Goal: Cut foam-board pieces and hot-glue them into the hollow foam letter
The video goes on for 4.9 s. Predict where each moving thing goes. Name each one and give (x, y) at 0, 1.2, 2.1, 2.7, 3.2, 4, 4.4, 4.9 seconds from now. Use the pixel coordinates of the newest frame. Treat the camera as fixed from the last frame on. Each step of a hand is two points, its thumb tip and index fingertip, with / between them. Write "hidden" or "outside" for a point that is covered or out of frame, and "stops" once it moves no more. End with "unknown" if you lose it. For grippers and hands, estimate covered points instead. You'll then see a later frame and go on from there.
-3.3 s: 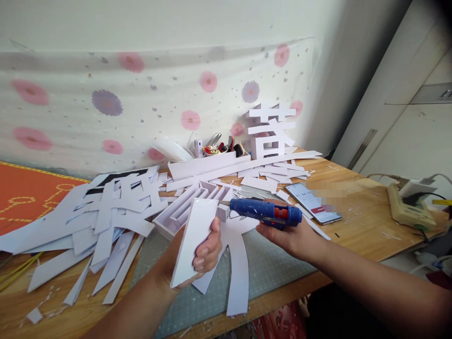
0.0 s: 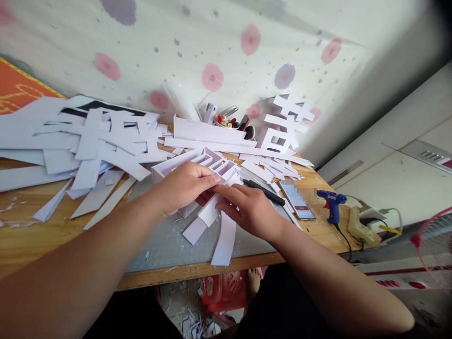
wide white foam-board panel: (205, 204) (202, 211) (202, 208) (200, 211) (200, 211) (198, 212) (199, 213) (204, 215)
left hand: (224, 181)/(218, 196) (208, 180)/(202, 187) (205, 179)/(200, 186) (202, 182)/(203, 187) (204, 184)/(211, 188) (204, 185)/(212, 188) (204, 185)/(211, 188) (209, 196)/(213, 189)
right hand: (220, 206)/(212, 191) (203, 214)/(203, 214) (205, 216)/(204, 216) (206, 216)/(202, 214) (203, 213)/(198, 211) (199, 219)/(195, 211) (200, 217)/(198, 214) (225, 198)/(221, 200)

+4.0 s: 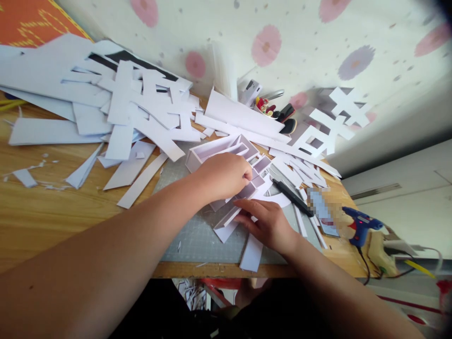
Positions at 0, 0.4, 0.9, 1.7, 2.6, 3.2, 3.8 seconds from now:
left hand: (245, 180)/(249, 184) (244, 180)/(249, 184) (249, 194)/(251, 185) (244, 195)/(251, 186) (248, 201)/(250, 187) stops
right hand: (237, 218)/(232, 207) (238, 216)/(233, 211) (264, 199)/(258, 200) (256, 202)/(250, 207) (253, 202)/(248, 208) (242, 223)/(231, 224) (240, 228)/(226, 232)

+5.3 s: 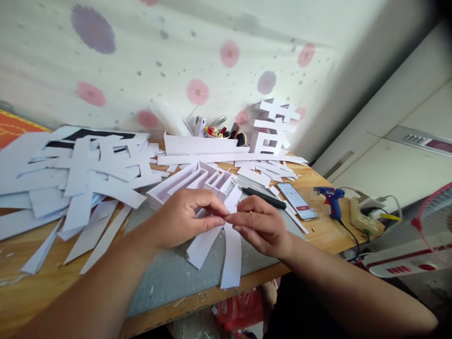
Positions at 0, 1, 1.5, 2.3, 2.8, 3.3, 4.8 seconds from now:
wide white foam-board panel: (203, 231) (207, 215) (206, 221) (205, 230) (203, 226) (206, 229) (206, 229)
black utility knife: (265, 198) (265, 198) (265, 198) (265, 198) (265, 198) (258, 193) (219, 274)
left hand: (224, 220)/(228, 220) (220, 206)/(220, 215) (213, 213)/(209, 212) (204, 195)/(210, 195) (203, 193)/(209, 193) (171, 180)/(173, 178) (208, 224)/(215, 196)
right hand: (239, 227)/(225, 223) (231, 213)/(225, 209) (232, 227)/(227, 220) (197, 250)/(191, 246) (203, 244)/(194, 235) (256, 194)/(254, 190) (227, 292)/(216, 294)

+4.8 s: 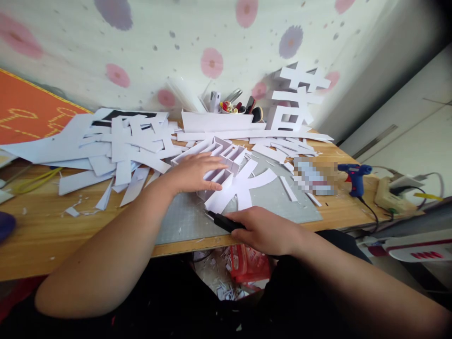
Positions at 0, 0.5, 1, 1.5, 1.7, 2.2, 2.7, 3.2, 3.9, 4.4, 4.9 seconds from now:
black utility knife: (230, 225) (229, 222) (230, 227) (229, 223) (230, 226) (229, 223) (230, 222) (263, 195) (303, 179) (306, 187) (281, 178)
right hand: (236, 234)/(227, 236) (237, 232)/(233, 238) (236, 237)/(232, 241) (236, 232)/(232, 237) (235, 235)/(232, 239) (236, 232)/(234, 239) (235, 233)/(234, 238) (264, 204)/(248, 191) (301, 181)/(292, 165) (307, 189)/(297, 172) (274, 180)/(268, 175)

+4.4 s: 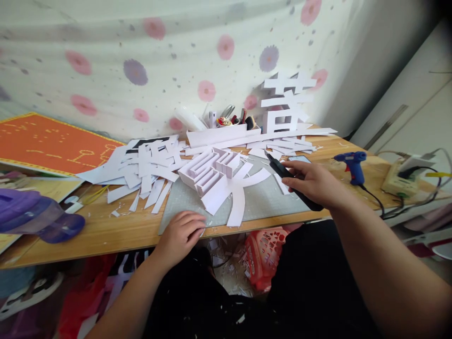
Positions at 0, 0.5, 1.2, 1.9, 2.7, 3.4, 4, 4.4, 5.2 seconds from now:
black utility knife: (290, 179) (273, 175) (280, 181) (280, 181) (280, 181) (280, 181) (280, 181) (280, 181) (284, 174)
left hand: (202, 227)/(207, 227) (198, 207)/(197, 207) (204, 205)/(205, 205) (203, 205)/(204, 206) (203, 205)/(202, 208) (194, 203)/(197, 204) (214, 268)/(228, 264) (183, 208)/(187, 207) (203, 186)/(206, 168)
right hand: (282, 179)/(276, 167) (264, 177)/(260, 174) (230, 183)/(226, 180) (233, 180)/(230, 176) (232, 186)/(225, 183) (230, 192)/(237, 196) (282, 200)/(287, 204) (255, 208)/(264, 210) (284, 178)/(278, 168)

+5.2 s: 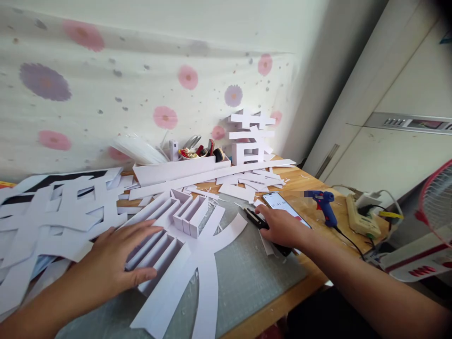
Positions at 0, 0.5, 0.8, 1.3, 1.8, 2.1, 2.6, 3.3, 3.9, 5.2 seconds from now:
wide white foam-board panel: (160, 284) (138, 289) (128, 286) hidden hidden hidden hidden hidden hidden hidden
hollow white foam letter: (173, 240) (171, 249) (165, 248) (173, 246) stops
black utility knife: (267, 231) (271, 253) stops
short white foam-board strip: (237, 192) (235, 193) (238, 186) (206, 237) (204, 239) (206, 238) (210, 237) (203, 241) (206, 233) (208, 230)
left hand: (150, 265)/(159, 229) (141, 259)/(157, 238) (138, 246)/(143, 231) (151, 249)/(167, 249) (153, 255)/(180, 247) (151, 256)/(181, 247) (151, 256)/(181, 246) (152, 257)/(180, 247) (166, 266)/(192, 253) (193, 237)/(201, 232)
right hand: (265, 230)/(256, 214) (246, 199)/(244, 191) (248, 187)/(246, 186) (226, 224)/(220, 228) (224, 225)/(219, 228) (226, 225)/(221, 228) (228, 223)/(224, 227) (224, 226)/(219, 229) (228, 223)/(219, 224) (228, 227)/(218, 223)

